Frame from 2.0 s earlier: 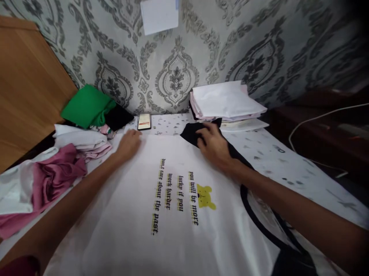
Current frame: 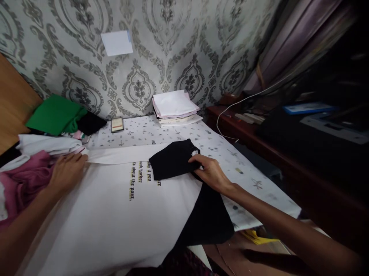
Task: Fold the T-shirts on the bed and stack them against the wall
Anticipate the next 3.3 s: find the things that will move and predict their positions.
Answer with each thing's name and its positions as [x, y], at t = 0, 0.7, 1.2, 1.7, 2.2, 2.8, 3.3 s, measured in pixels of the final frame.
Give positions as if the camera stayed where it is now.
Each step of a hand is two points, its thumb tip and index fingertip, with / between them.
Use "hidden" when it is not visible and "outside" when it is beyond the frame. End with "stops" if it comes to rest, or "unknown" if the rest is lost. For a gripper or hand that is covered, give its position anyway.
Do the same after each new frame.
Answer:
white T-shirt with black sleeves: [134, 198] [137, 185] [142, 194] [141, 195] [142, 195] [139, 194] [132, 209]
left hand: [85, 164]/[88, 164] [176, 188]/[182, 184] [124, 156]/[124, 149] unknown
right hand: [196, 167]/[188, 164] [197, 142]/[191, 141] [170, 156]/[169, 147] [172, 159]/[174, 147] [172, 159]/[174, 147] [172, 158]/[173, 148] [179, 174]/[174, 160]

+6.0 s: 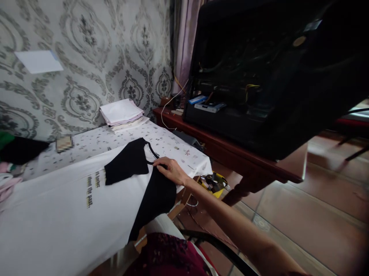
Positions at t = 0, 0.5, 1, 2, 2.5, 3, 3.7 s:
white T-shirt with black sleeves: [89, 203] [87, 208] [87, 208] [94, 206] [89, 188] [95, 185] [97, 180]
right hand: [157, 167]/[151, 167] [167, 163]/[162, 162] [160, 207]/[160, 205] unknown

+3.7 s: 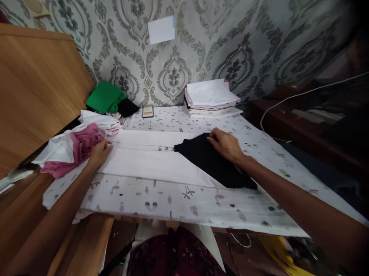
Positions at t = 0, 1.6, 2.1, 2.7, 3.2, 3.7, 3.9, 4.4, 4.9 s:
left hand: [111, 145]/[111, 143] [106, 153]/[105, 149] [107, 153]/[110, 149] [115, 140]/[118, 142] [112, 137]/[115, 132] [121, 148]/[122, 141] [121, 148]/[124, 142] [122, 148]/[125, 140] [131, 146]/[136, 143]
right hand: [209, 139]/[210, 138] [238, 172]/[236, 169] [199, 151]/[195, 143] [198, 145]/[201, 145] [202, 143]/[200, 138] [225, 137]/[220, 135] [224, 139]/[227, 142] [218, 139]/[225, 142] [221, 139]/[225, 137]

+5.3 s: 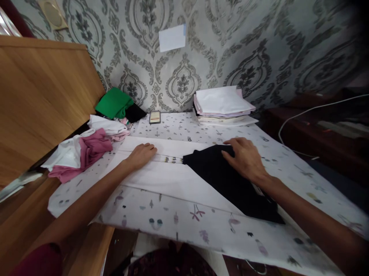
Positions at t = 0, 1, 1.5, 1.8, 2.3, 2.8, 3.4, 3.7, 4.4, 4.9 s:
white T-shirt with black sleeves: [175, 166] [179, 170] [177, 168] [172, 166] [173, 166] [178, 170] [195, 169] [196, 170] [198, 171] [197, 173]
left hand: [152, 153]/[153, 154] [169, 157]/[173, 158] [171, 154]/[174, 153] [143, 156]/[144, 147] [122, 150]/[118, 153] [127, 144]/[127, 144] [159, 151]/[156, 153] [156, 166]/[152, 155] [161, 194]/[164, 186] [141, 189]/[150, 184]
right hand: [223, 150]/[222, 144] [206, 156]/[202, 152] [197, 154]/[192, 150] [176, 165]/[171, 155] [152, 161]/[151, 155] [160, 139]/[153, 141] [166, 146]/[166, 138] [167, 147]/[167, 136] [173, 147]/[171, 140] [178, 182]/[183, 182]

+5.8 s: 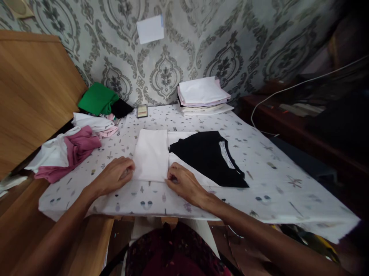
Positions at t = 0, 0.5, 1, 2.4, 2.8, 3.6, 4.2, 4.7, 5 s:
white T-shirt with black sleeves: [183, 157] [184, 158] [184, 158] [181, 158] [186, 157] [212, 162] [209, 164] [205, 164] [204, 164]
left hand: [132, 170]/[133, 171] [164, 130]/[165, 131] [166, 130]/[167, 127] [144, 136]/[140, 135] [151, 126]/[147, 123] [224, 132]/[226, 132] [211, 145]/[214, 141] [191, 126]/[192, 126] [188, 126]/[187, 128]
right hand: [170, 180]/[171, 183] [169, 178]/[171, 180] [170, 176]/[170, 178] [134, 177]/[129, 177] [144, 166]/[146, 164] [247, 178]/[243, 169] [222, 141]/[212, 136] [206, 137]/[208, 131] [205, 137]/[206, 131]

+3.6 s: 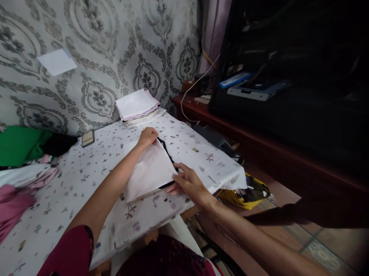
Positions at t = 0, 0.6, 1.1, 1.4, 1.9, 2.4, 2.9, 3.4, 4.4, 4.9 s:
white T-shirt with black sleeves: [151, 169] [149, 171] [153, 170] [153, 170] [149, 169] [148, 167] [149, 167] [129, 183] [132, 182] [135, 134]
left hand: [157, 137]/[159, 136] [145, 153]/[149, 148] [130, 141]/[133, 140] [130, 141]/[131, 143] [132, 197]/[126, 198] [127, 199]/[124, 204] [130, 193]/[126, 198] [89, 183]/[86, 184] [96, 189]/[102, 185] [106, 131]/[107, 131]
right hand: [170, 174]/[169, 166] [149, 148]/[143, 145] [146, 146]/[148, 139] [145, 146]/[147, 139] [145, 147]/[147, 140] [145, 147]/[146, 140] [147, 142]/[148, 140] [152, 156]/[157, 154] [134, 153]/[134, 147] [146, 111]/[151, 111]

